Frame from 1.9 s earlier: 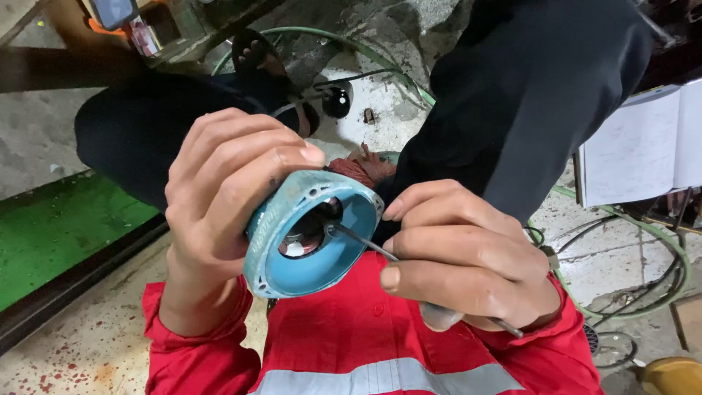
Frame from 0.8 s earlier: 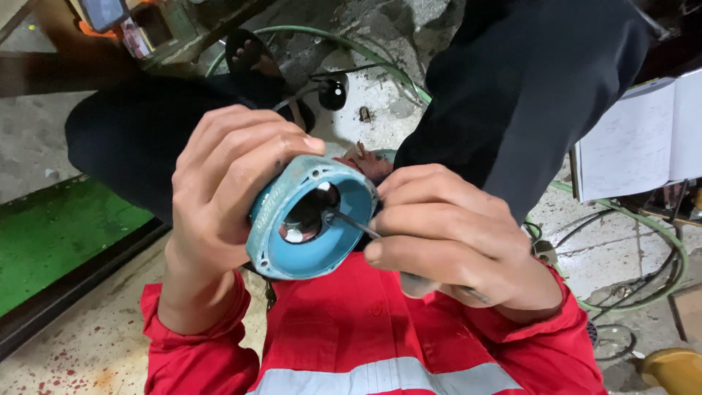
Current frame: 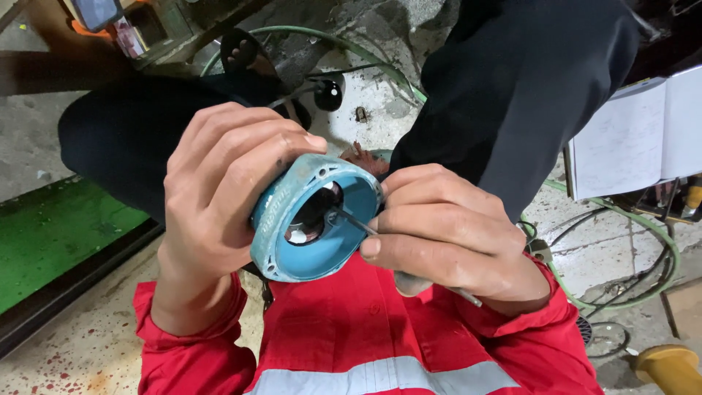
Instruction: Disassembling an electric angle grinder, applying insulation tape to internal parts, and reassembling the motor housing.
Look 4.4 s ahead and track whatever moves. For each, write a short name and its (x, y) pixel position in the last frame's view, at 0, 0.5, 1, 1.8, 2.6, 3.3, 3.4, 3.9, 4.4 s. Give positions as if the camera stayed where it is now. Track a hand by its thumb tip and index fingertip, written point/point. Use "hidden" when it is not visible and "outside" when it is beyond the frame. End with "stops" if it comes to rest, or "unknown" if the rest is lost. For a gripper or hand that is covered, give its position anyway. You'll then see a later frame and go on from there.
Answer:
blue angle grinder motor housing: (314, 216) (318, 220) (318, 221) (329, 223) (189, 87) (316, 117) (318, 101) (204, 31) (281, 206)
thin metal screwdriver shaft: (404, 255) (415, 268) (418, 258) (435, 261) (525, 145) (516, 89) (534, 90) hidden hidden
left hand: (303, 177)/(309, 144) (302, 177)/(313, 146) (326, 192)/(324, 156) (327, 190)/(329, 152) (224, 90)/(198, 24) (298, 87)/(335, 101) (309, 68)/(340, 77) (310, 50)/outside (223, 175)/(191, 120)
right hand: (400, 283)/(366, 242) (407, 299)/(386, 260) (419, 289)/(388, 256) (428, 290)/(398, 259) outside/(641, 246) (657, 163)/(611, 129) (686, 174)/(635, 137) outside/(536, 7) (304, 178)/(263, 85)

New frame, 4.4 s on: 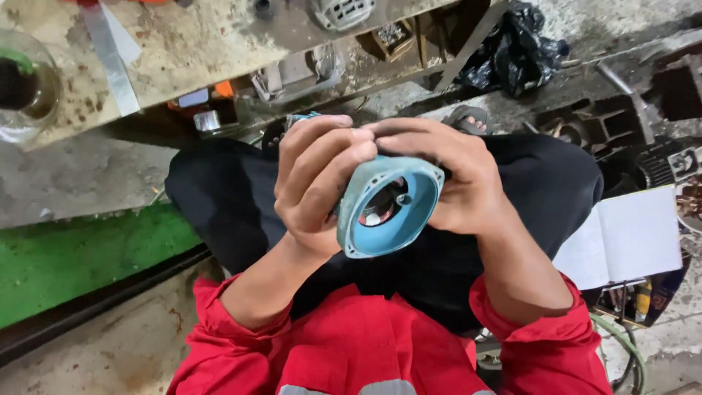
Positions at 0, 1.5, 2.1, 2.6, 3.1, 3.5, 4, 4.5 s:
blue angle grinder motor housing: (384, 201) (320, 233) (316, 207) (146, 108) outside outside outside outside
thin metal screwdriver shaft: hidden (380, 184) hidden hidden hidden outside stops
small black rubber bearing cup: (263, 9) (263, 9) (263, 9) (263, 9) (263, 9) (262, 19) outside outside
left hand: (370, 176)/(367, 150) (316, 233)/(320, 233) (330, 192)/(298, 165) (100, 74)/(39, 43) outside outside outside outside
right hand: (390, 193)/(383, 145) (357, 209)/(343, 184) (354, 186)/(336, 151) outside unknown

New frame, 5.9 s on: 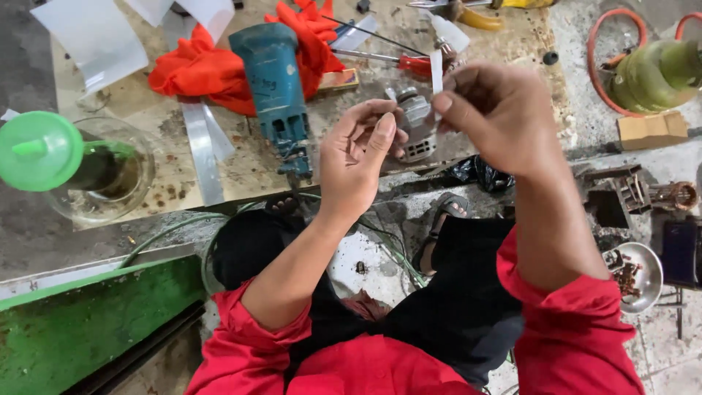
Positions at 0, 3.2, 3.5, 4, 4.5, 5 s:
short narrow white insulation strip: (437, 72) (375, 103) stops
white insulation sheet piece: hidden hidden (398, 121) (367, 100) (407, 122) (362, 87)
left hand: (391, 125)/(396, 109) (352, 103)/(356, 81) (407, 143)/(408, 127) (383, 116)/(380, 103) (392, 119)/(408, 109) (368, 97)/(322, 83)

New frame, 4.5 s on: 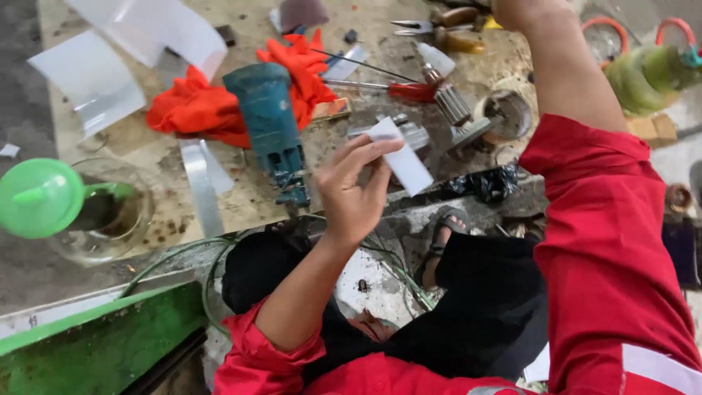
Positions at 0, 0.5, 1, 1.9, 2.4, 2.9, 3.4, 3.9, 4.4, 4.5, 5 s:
white insulation sheet piece: (399, 156) (354, 127) (408, 176) (421, 156) (410, 175) (430, 207) (435, 181) (465, 197) (422, 160) stops
scissors with orange-trimmed handles: hidden hidden (470, 189) (446, 230) (461, 215) (471, 223) (516, 219) (520, 214) (448, 229) stops
left hand: (385, 153)/(399, 144) (359, 136)/(314, 126) (409, 177)/(399, 159) (430, 186)/(419, 169) (432, 191)/(428, 183) (429, 219)/(434, 208) (433, 200)/(432, 192) (472, 222)/(465, 202) (431, 188)/(421, 175) (433, 190)/(422, 175) (436, 193)/(422, 176)
right hand: outside (519, 25)/(534, 28) (446, 216)/(456, 202) (435, 249)/(439, 245) (454, 232)/(474, 214) (464, 229)/(483, 213) (483, 239)/(493, 225) (473, 224)/(488, 217) (440, 246)/(440, 240) stops

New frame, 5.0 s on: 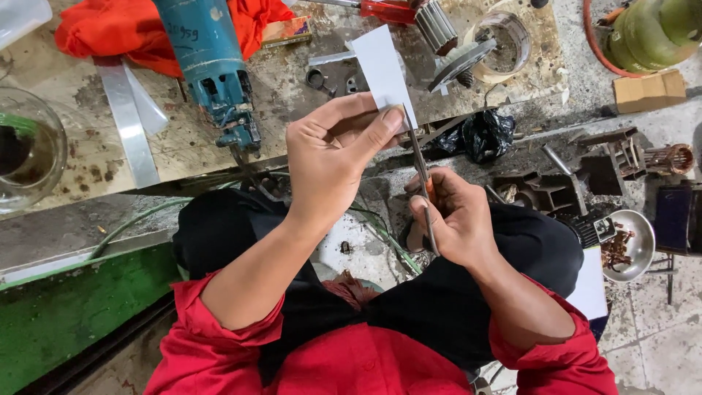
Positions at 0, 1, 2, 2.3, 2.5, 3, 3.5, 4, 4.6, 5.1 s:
white insulation sheet piece: (384, 79) (385, 83) (383, 84) (380, 86) (376, 95) (389, 107) (399, 119) (401, 121) (400, 135) (403, 136)
left hand: (402, 119)/(389, 101) (401, 119)/(389, 102) (397, 129)/(387, 108) (386, 121)/(379, 97) (374, 112)/(368, 93) (387, 118)/(379, 107) (398, 129)/(392, 111) (400, 130)/(391, 114) (390, 124)/(385, 103) (392, 125)/(385, 105)

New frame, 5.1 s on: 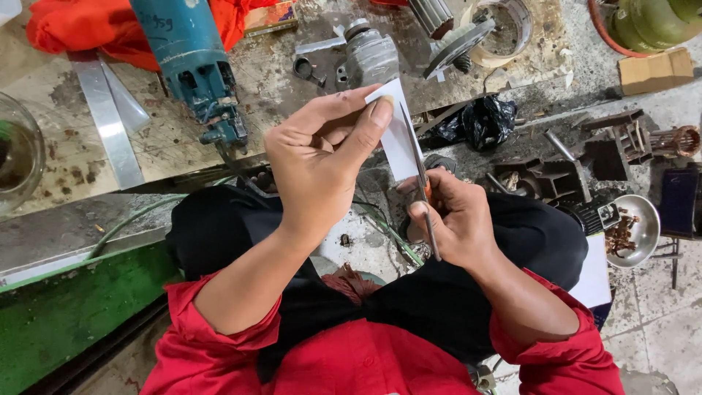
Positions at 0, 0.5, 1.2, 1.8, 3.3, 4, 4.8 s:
white insulation sheet piece: (395, 128) (395, 129) (381, 127) (298, 98) (256, 63) stops
scissors with orange-trimmed handles: (421, 176) (421, 174) (410, 165) (338, 126) outside (436, 112) (474, 93)
long narrow white insulation strip: hidden hidden hidden hidden (314, 99) (410, 188) (390, 67)
left hand: (383, 116)/(375, 95) (384, 117)/(375, 94) (368, 111)/(362, 91) (277, 74)/(273, 60) (336, 134)/(330, 132) (418, 174)/(409, 93) (407, 117)/(405, 95)
right hand: (413, 206)/(405, 190) (409, 204)/(406, 191) (399, 188)/(410, 192) (333, 145)/(359, 169) outside (408, 156)/(426, 113) (421, 122)/(446, 104)

